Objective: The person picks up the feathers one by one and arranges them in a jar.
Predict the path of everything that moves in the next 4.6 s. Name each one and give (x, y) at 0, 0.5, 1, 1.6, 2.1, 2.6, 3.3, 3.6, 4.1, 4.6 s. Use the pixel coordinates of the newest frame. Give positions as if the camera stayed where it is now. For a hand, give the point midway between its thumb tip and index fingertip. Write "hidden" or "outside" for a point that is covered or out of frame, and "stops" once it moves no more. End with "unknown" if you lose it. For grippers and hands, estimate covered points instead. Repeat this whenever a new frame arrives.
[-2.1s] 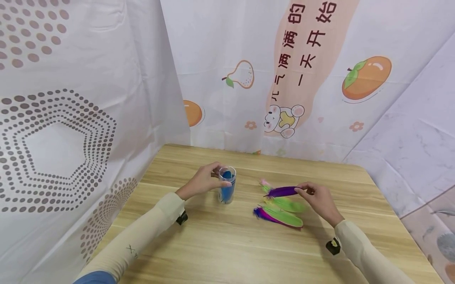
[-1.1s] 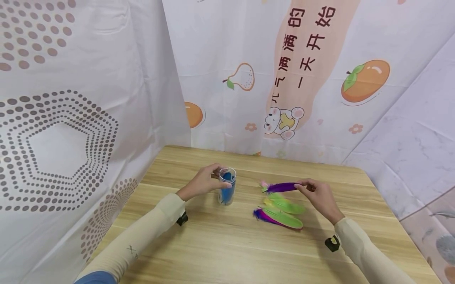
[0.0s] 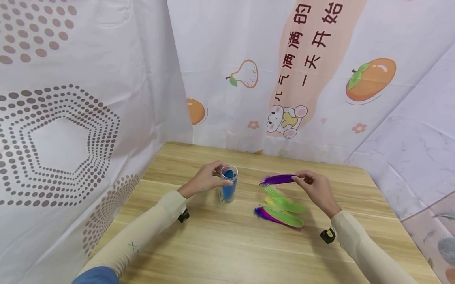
purple feather: (279, 179) (278, 176) (276, 172) (273, 170) (269, 167) (265, 164) (259, 164) (255, 162) (249, 163) (243, 165)
right hand: (294, 179) (292, 176) (291, 173) (288, 170) (284, 167) (280, 164) (273, 162) (269, 160) (262, 160) (254, 161)

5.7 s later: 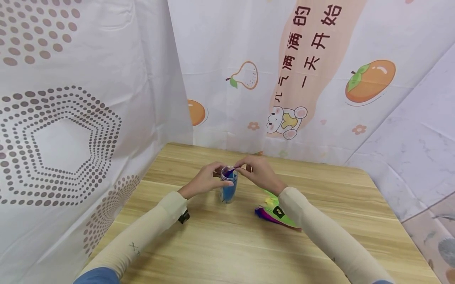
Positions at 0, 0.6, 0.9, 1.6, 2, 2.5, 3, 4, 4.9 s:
right hand: (234, 170) (224, 173) (226, 172) (227, 169) (226, 172) (226, 169) (227, 170) (263, 178) (280, 193)

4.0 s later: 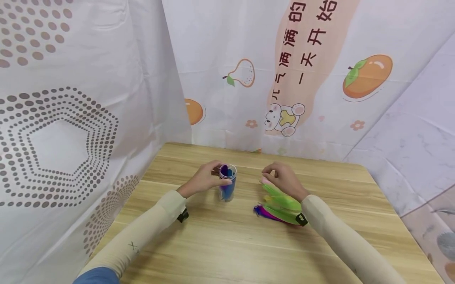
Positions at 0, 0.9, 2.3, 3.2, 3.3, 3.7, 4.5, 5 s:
green feather: (287, 203) (287, 203) (287, 203) (288, 201) (288, 200) (287, 198) (286, 195) (285, 192)
right hand: (262, 176) (279, 191) (297, 208) (303, 203) (303, 201) (303, 197) (301, 194) (299, 189)

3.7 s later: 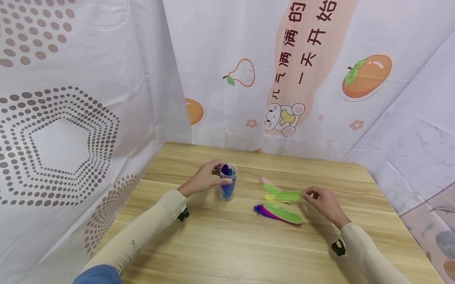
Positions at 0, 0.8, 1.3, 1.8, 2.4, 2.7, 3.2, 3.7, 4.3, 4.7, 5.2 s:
green feather: (287, 196) (286, 193) (285, 190) (282, 186) (280, 181) (278, 178) (276, 173) (273, 171) (268, 165) (265, 163) (260, 160)
right hand: (303, 196) (301, 193) (299, 189) (296, 185) (294, 180) (292, 177) (290, 174) (287, 170) (283, 164) (279, 162) (274, 160)

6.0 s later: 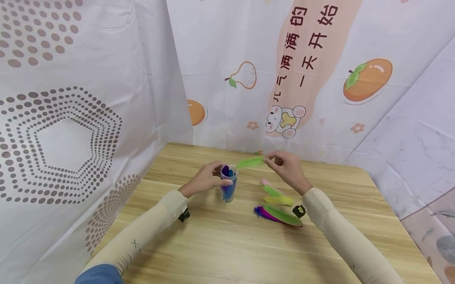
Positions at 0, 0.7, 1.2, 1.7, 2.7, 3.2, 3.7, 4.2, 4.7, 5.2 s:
green feather: (250, 163) (243, 164) (239, 166) (232, 171) (229, 175) stops
right hand: (263, 161) (256, 161) (250, 163) (242, 168) (227, 173) (230, 170) (246, 169) (262, 176) (273, 182) (281, 190)

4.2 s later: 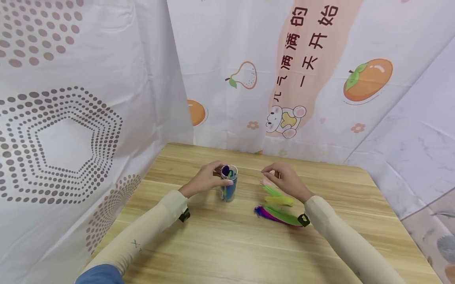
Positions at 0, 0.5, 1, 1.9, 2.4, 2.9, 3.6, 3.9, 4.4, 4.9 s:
right hand: (262, 176) (273, 182) (281, 190) (285, 201) (287, 202) (289, 202) (290, 200) (292, 199) (293, 195) (292, 191)

